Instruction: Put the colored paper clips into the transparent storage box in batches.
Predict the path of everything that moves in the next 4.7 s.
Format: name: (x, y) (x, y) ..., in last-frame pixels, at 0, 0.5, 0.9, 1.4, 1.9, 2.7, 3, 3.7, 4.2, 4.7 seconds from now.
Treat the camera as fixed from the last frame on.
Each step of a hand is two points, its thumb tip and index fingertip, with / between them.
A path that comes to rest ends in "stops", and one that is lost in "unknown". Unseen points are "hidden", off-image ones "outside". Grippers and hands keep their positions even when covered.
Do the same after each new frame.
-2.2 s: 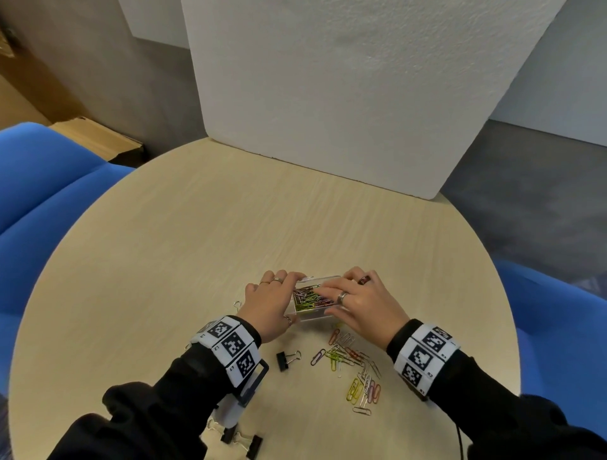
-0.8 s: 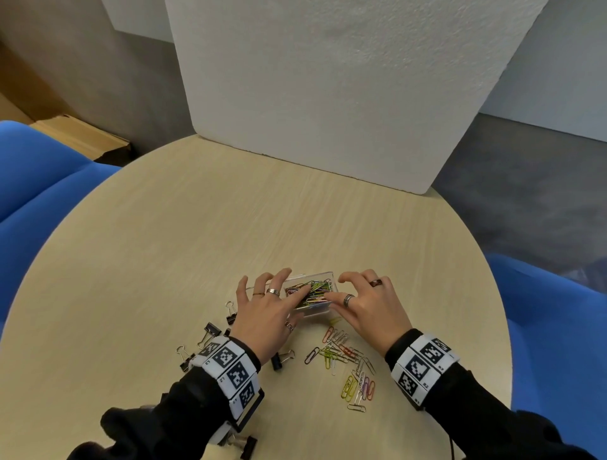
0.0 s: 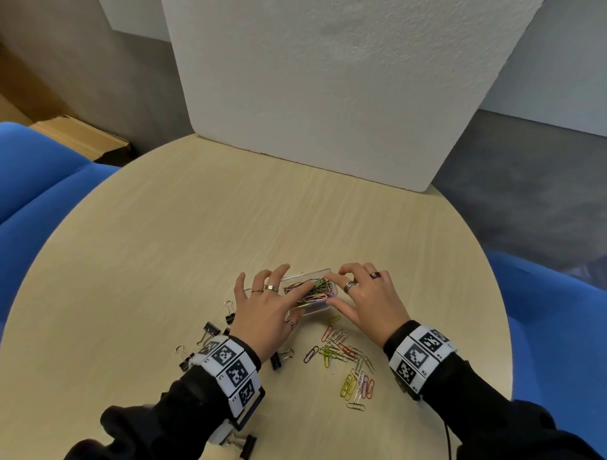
bunch of colored paper clips: (333, 351) (333, 351) (333, 351) (341, 357) (337, 347) (317, 283) hidden hidden hidden hidden
bunch of mostly yellow paper clips: (352, 384) (352, 384) (352, 384) (357, 359) (355, 349) (357, 346) (362, 329) (310, 292) (311, 291) hidden
small bunch of colored paper clips: hidden hidden hidden hidden hidden (367, 386) (367, 386) (367, 386) (367, 386) (366, 371)
left hand: (297, 328)/(307, 292) (318, 323)/(321, 322) (318, 353)/(330, 323) (341, 356)/(344, 332) (337, 352)/(335, 340) (311, 278)/(321, 268) (321, 291)/(313, 251) (304, 307)/(301, 264) (329, 346)/(332, 325) (335, 367)/(342, 337)
right hand: (328, 302)/(330, 283) (355, 325)/(355, 321) (350, 412)/(355, 349) (345, 366)/(346, 351) (349, 348)/(349, 341) (348, 343)/(347, 339) (353, 329)/(350, 326) (317, 311)/(315, 302) (339, 333)/(327, 316) (357, 389)/(349, 338)

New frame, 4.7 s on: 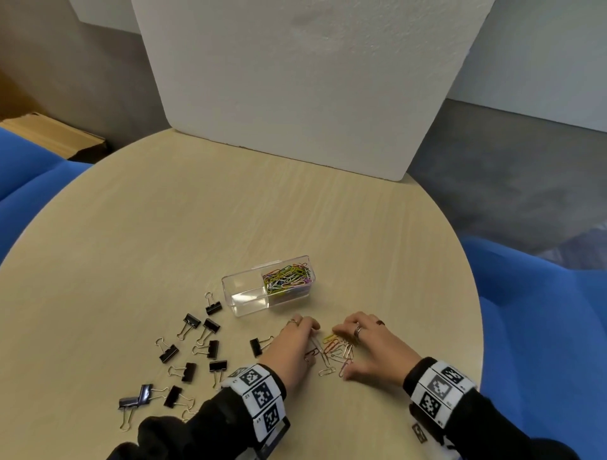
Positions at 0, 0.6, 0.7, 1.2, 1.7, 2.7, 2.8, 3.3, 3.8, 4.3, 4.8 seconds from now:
bunch of pink and white paper clips: (327, 351) (333, 358) (332, 357) (315, 349) (281, 276) (285, 279) hidden hidden hidden hidden hidden
small bunch of colored paper clips: (344, 353) (344, 355) (343, 353) (332, 351) (332, 350) hidden hidden hidden hidden hidden hidden
handful of leftover paper clips: hidden hidden hidden hidden (331, 359) (331, 359) (331, 359) (331, 359) (331, 359) (315, 339) (298, 332)
left hand: (316, 351)/(322, 322) (343, 375)/(331, 329) (337, 361)/(331, 332) (320, 346)/(323, 334) (285, 274)/(284, 247) (313, 373)/(300, 342) (316, 371)/(307, 344) (306, 341)/(313, 343) (327, 373)/(335, 363) (318, 329)/(320, 332) (306, 315)/(327, 321)
right hand: (337, 371)/(329, 323) (333, 367)/(329, 342) (331, 361)/(328, 345) (328, 343)/(329, 340) (329, 342)/(330, 344) (328, 292)/(328, 287) (340, 331)/(341, 317) (339, 346)/(342, 343) (350, 340)/(351, 341) (350, 327)/(344, 323) (316, 320)/(314, 305)

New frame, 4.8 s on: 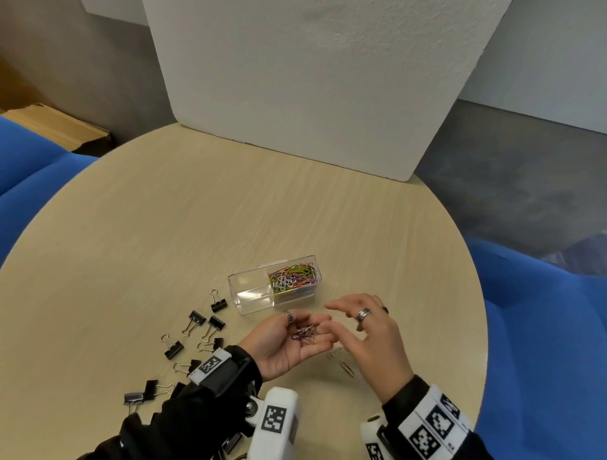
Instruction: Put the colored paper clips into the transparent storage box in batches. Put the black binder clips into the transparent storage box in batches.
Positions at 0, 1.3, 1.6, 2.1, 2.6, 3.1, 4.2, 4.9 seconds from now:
transparent storage box: (275, 285) (275, 285) (275, 285) (275, 285) (297, 274) (288, 276) (277, 280) (282, 279)
handful of leftover paper clips: (304, 333) (277, 328) (280, 326) (289, 281) (304, 274) hidden hidden hidden
left hand: (312, 315)/(333, 322) (280, 311)/(304, 315) (285, 307)/(309, 313) (288, 260)/(311, 267) (279, 259)/(297, 264) (283, 304)/(297, 274) (273, 304)/(264, 298) (264, 321)/(276, 282)
right hand: (323, 321)/(321, 307) (332, 388)/(335, 369) (312, 335)/(313, 332) (334, 279)/(325, 278) (311, 285)/(315, 253) (311, 281)/(307, 268) (307, 288)/(297, 280) (305, 287)/(293, 273)

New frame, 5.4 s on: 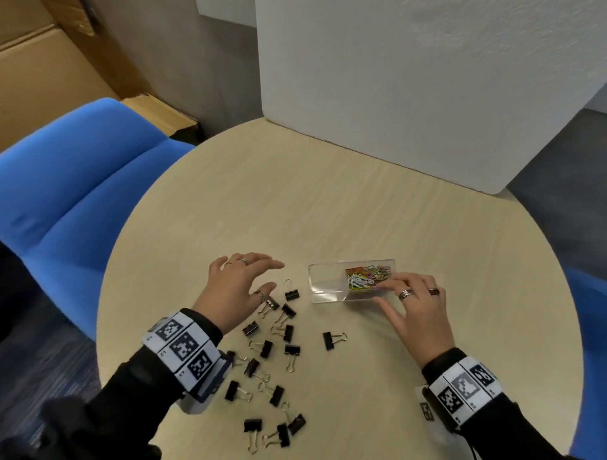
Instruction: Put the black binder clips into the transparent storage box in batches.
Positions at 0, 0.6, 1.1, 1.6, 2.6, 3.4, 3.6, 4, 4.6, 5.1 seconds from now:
black binder clip: (328, 340) (322, 342) (327, 353) (263, 331) (217, 342) (286, 345) (292, 325) (311, 287) hidden hidden
black binder clip: hidden (211, 366) (208, 369) (200, 339) (208, 344) (278, 347) (285, 328) (306, 290) hidden hidden
pair of black binder clips: (290, 430) (290, 430) (290, 430) (290, 430) (294, 422) (303, 340) (313, 321) (325, 283) stops
left hand: (278, 278)/(286, 258) (219, 374)/(236, 346) (213, 365)/(232, 340) (223, 322)/(239, 329) (221, 320)/(247, 327) (291, 321)/(313, 330) (298, 306)/(322, 311) (312, 274)/(330, 276) (283, 272)/(293, 270) (258, 336)/(265, 317)
right hand: (375, 298)/(378, 286) (316, 347)/(313, 324) (316, 357)/(317, 343) (256, 344)/(257, 317) (278, 430)/(269, 411) (288, 352)/(283, 329) (330, 293)/(341, 262) (350, 288)/(355, 246) (337, 283)/(345, 257) (279, 363)/(277, 339)

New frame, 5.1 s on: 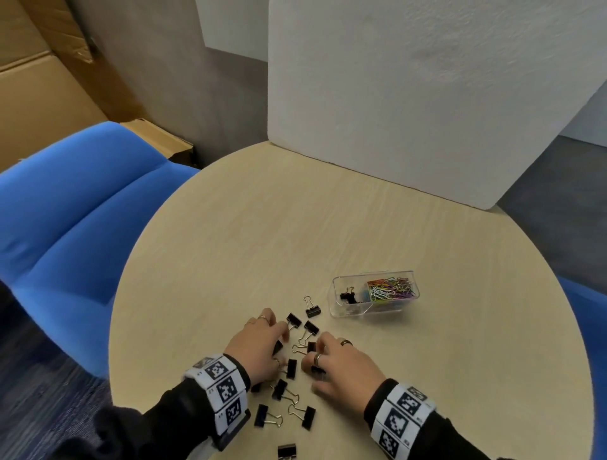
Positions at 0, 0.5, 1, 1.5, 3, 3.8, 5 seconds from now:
black binder clip: (277, 347) (265, 338) hidden hidden hidden hidden hidden
black binder clip: (318, 370) (340, 360) (348, 362) hidden hidden hidden hidden
black binder clip: (256, 384) (256, 384) (256, 384) (254, 379) (276, 338) (321, 301) hidden
black binder clip: (311, 328) (311, 328) (311, 328) (311, 328) (293, 334) (342, 298) hidden
black binder clip: (311, 348) (311, 348) (311, 348) (311, 348) (287, 348) (329, 313) hidden
left hand: (286, 354)/(289, 335) (268, 326)/(278, 321) (247, 344)/(262, 352) (264, 388)/(264, 367) (295, 314)/(305, 327) (332, 281)/(359, 289) (293, 305)/(296, 295)
right hand: (310, 381)/(304, 357) (340, 357)/(327, 344) (344, 355)/(339, 352) (302, 349)/(312, 310) (278, 345)/(288, 318) (360, 310)/(371, 262) (338, 313)/(336, 301)

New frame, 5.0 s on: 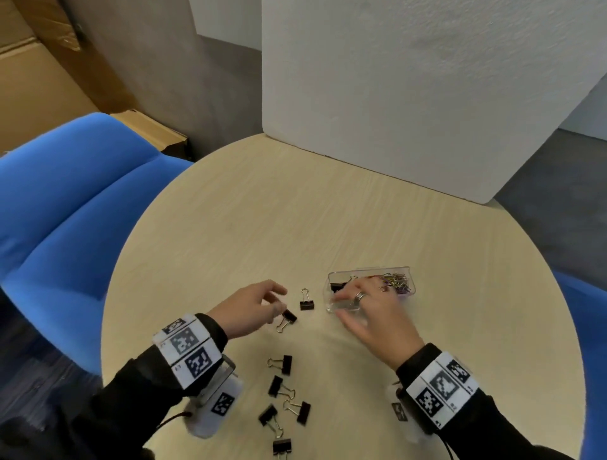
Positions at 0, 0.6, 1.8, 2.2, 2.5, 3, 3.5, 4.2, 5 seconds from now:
black binder clip: (286, 364) (298, 364) (332, 387) (381, 341) (374, 290) hidden hidden hidden hidden
black binder clip: (275, 386) (275, 386) (275, 386) (296, 389) (309, 373) (333, 290) (358, 284) hidden hidden
black binder clip: (303, 413) (303, 413) (325, 397) (367, 343) (364, 292) (348, 287) hidden hidden hidden
black binder clip: (267, 414) (268, 413) (276, 375) (291, 344) (303, 322) (321, 285) (352, 287) hidden hidden
left hand: (287, 302)/(290, 291) (270, 428)/(275, 387) (276, 368)/(285, 369) (307, 383)/(294, 359) (313, 368)/(304, 361) (343, 289)/(334, 285) (342, 283)/(355, 273) (297, 295)/(304, 276) (287, 310)/(292, 294)
right hand: (333, 309)/(331, 298) (291, 368)/(289, 362) (313, 409)/(313, 389) (355, 349)/(360, 335) (353, 295)/(359, 281) (359, 284)/(348, 266) (383, 290)/(375, 277) (334, 318)/(322, 307) (286, 441)/(275, 418)

